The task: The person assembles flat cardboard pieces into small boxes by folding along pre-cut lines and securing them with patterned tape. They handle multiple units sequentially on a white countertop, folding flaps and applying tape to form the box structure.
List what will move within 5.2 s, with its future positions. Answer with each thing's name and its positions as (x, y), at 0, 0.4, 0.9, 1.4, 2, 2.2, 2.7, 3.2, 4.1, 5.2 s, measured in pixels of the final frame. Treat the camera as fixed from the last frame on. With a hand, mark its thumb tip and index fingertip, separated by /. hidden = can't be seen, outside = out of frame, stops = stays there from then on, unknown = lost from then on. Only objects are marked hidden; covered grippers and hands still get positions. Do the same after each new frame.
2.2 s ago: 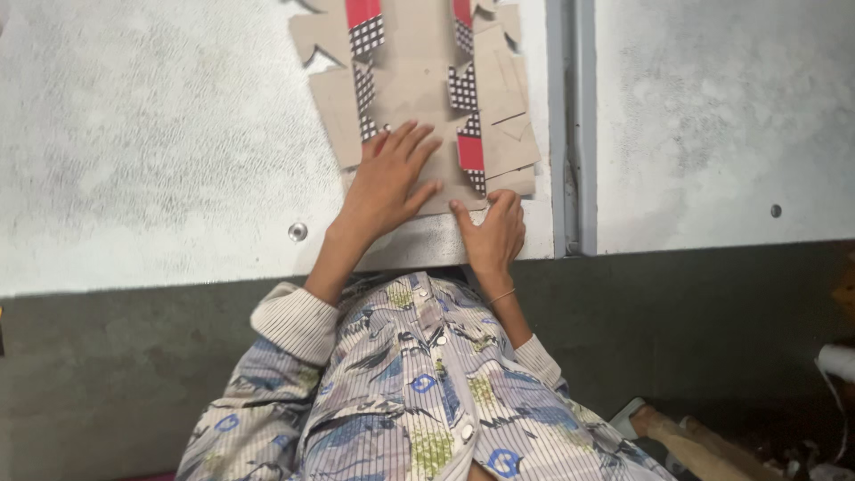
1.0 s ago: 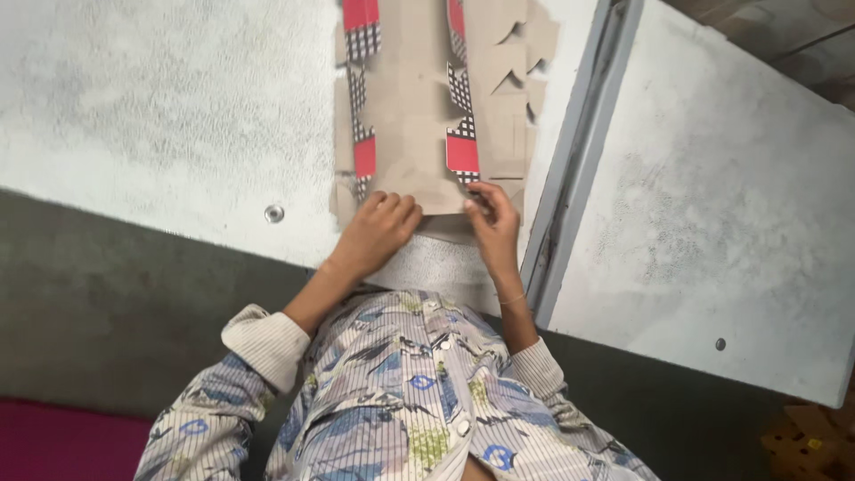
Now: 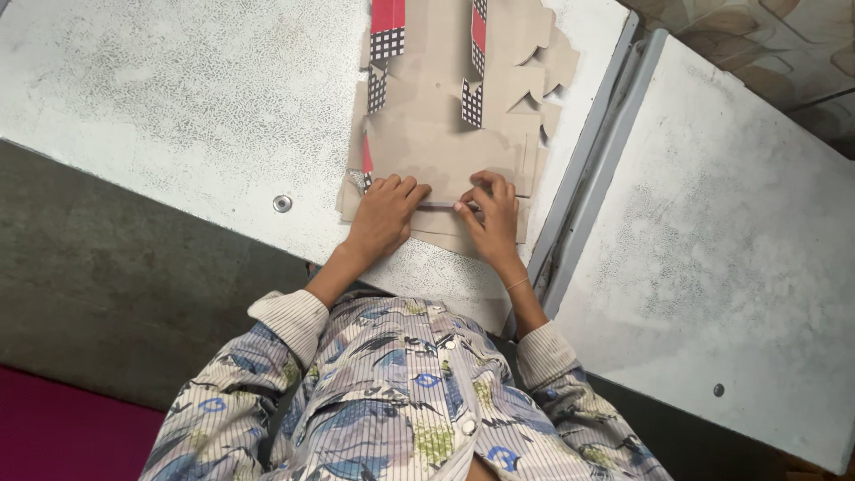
cardboard box blank with red and checkered flaps: (427, 91) (430, 100) (435, 101) (430, 102) (430, 92) (432, 91) (430, 100) (431, 107) (469, 152) (438, 163)
left hand: (406, 212)/(424, 189) (418, 206)/(409, 168) (410, 203)/(388, 151) (390, 197)/(355, 143) (384, 196)/(327, 152) (392, 192)/(308, 150) (390, 201)/(297, 154) (390, 199)/(327, 149) (488, 211)/(483, 198) (439, 213)/(444, 206)
right hand: (454, 207)/(464, 205) (457, 208)/(470, 193) (460, 214)/(455, 204) (419, 213)/(431, 208) (395, 199)/(406, 208) (396, 200)/(410, 208) (449, 211)/(462, 219) (488, 216)/(501, 221) (555, 229)/(564, 217) (479, 203)/(477, 204)

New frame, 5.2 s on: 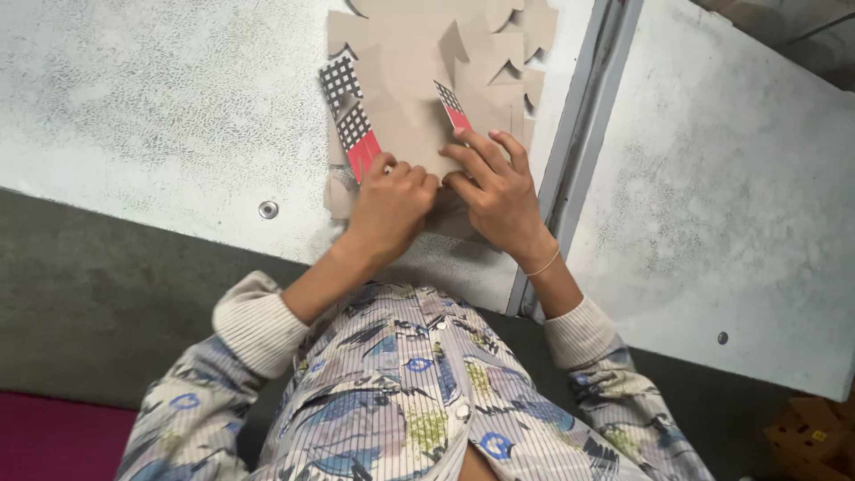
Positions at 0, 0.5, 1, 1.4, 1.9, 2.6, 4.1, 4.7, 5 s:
cardboard box blank with red and checkered flaps: (412, 144) (431, 153) (450, 158) (453, 156) (448, 173) (441, 196) (437, 186) (431, 175) (430, 174)
left hand: (419, 197)/(424, 189) (388, 198)/(374, 196) (343, 196)/(335, 196) (431, 259)/(417, 245) (443, 130)/(453, 100) (436, 141)/(430, 133) (443, 240)/(440, 225) (451, 245)/(446, 237) (455, 249)/(443, 233)
right hand: (457, 182)/(456, 183) (475, 195)/(481, 196) (512, 188)/(517, 195) (523, 148)/(548, 118) (503, 126)/(487, 106) (473, 131)/(462, 127) (534, 253)/(501, 237) (480, 227)/(484, 232) (480, 232)/(475, 234)

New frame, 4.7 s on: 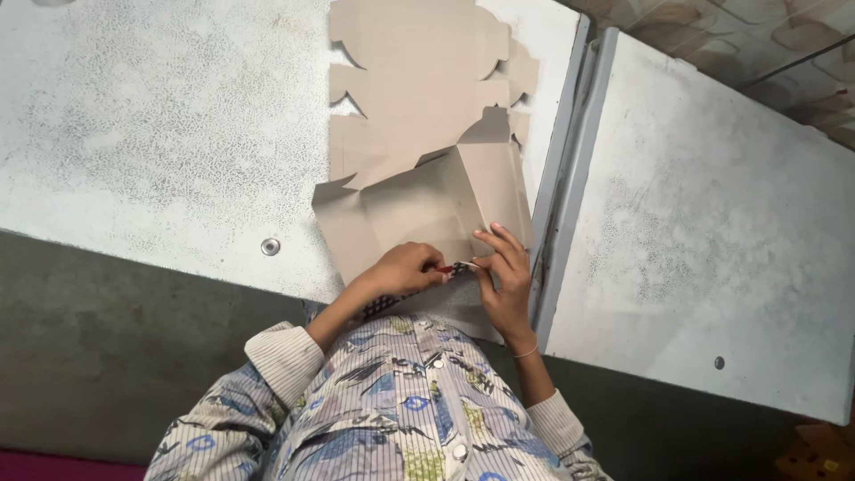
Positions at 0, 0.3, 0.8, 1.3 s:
left hand: (445, 280)/(441, 273) (449, 284)/(438, 268) (449, 284)/(452, 260) (443, 283)/(456, 261)

